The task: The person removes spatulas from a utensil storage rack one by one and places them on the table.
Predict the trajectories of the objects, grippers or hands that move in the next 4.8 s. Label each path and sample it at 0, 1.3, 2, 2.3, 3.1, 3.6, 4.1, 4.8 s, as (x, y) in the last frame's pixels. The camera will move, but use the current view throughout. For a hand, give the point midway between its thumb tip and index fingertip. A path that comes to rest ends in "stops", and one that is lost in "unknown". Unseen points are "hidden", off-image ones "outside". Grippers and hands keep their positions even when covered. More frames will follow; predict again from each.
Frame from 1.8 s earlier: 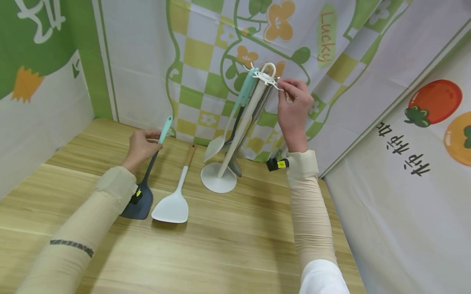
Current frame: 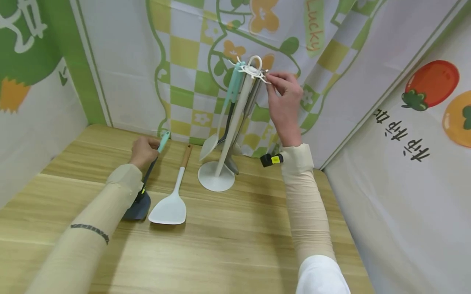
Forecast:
dark gray spatula with mint handle: (146, 180) (164, 177) (147, 206) stops
white spatula with mint handle: (224, 110) (224, 110) (224, 110) (224, 110) (224, 110) (225, 110) (216, 106) (202, 110)
left hand: (154, 148) (155, 154) (161, 138) (181, 120) (221, 101) (223, 101) (216, 96) (201, 97)

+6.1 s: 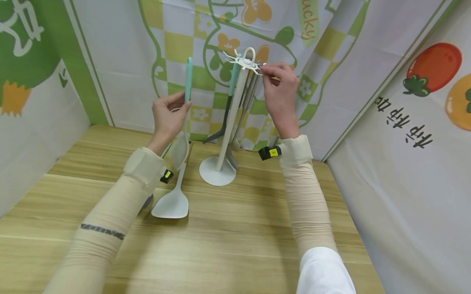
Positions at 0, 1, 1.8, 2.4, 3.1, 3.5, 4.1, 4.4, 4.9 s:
white spatula with mint handle: (185, 113) (178, 116) (166, 119) (152, 118) (139, 125) (130, 127) (118, 135) stops
left hand: (185, 98) (178, 100) (166, 103) (153, 102) (141, 107) (133, 109) (120, 116) stops

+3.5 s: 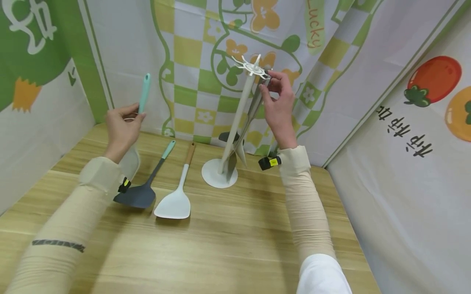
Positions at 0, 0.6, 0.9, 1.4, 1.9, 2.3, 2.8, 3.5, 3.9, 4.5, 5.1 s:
white spatula with mint handle: (137, 127) (124, 134) (123, 135) (122, 135) (125, 140) (124, 147) (125, 149) (124, 155) (123, 156) stops
left hand: (140, 109) (127, 116) (125, 117) (124, 118) (127, 127) (127, 135) (128, 139) (129, 144) (128, 145) stops

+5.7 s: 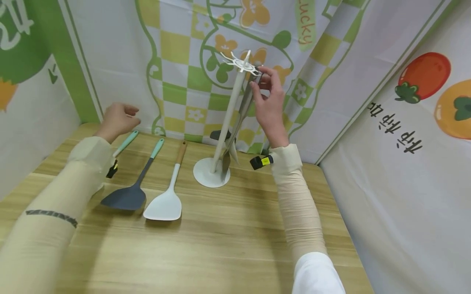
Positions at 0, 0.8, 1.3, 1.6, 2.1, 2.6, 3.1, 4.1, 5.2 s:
stainless steel spatula: (237, 127) (237, 127) (237, 127) (237, 127) (239, 128) (242, 127) (243, 129) (253, 134) (262, 141)
left hand: (136, 115) (208, 64) (222, 63) (225, 65) (224, 66) stops
right hand: (248, 78) (250, 84) (244, 98) (239, 103) (239, 103) (243, 101) (244, 102) (255, 107) (259, 114)

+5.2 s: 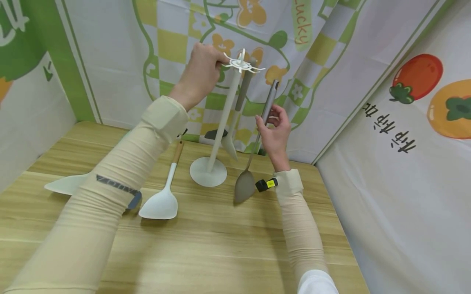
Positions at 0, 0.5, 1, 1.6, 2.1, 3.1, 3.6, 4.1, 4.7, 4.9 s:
stainless steel spatula: (258, 140) (257, 147) (257, 150) (256, 156) (254, 160) (251, 175) (250, 178) (249, 181) (250, 187) (250, 189)
right hand: (256, 113) (255, 119) (255, 121) (253, 125) (250, 128) (243, 142) (241, 145) (241, 149) (239, 155) (240, 158)

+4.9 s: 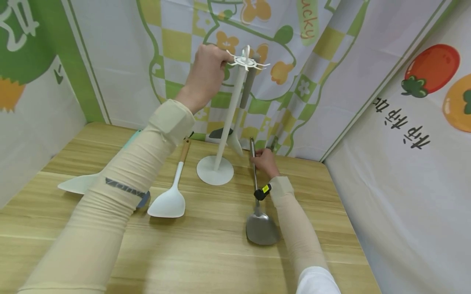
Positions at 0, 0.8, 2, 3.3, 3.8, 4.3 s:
right hand: (246, 156) (245, 164) (249, 165) (256, 163) (249, 145) (245, 118)

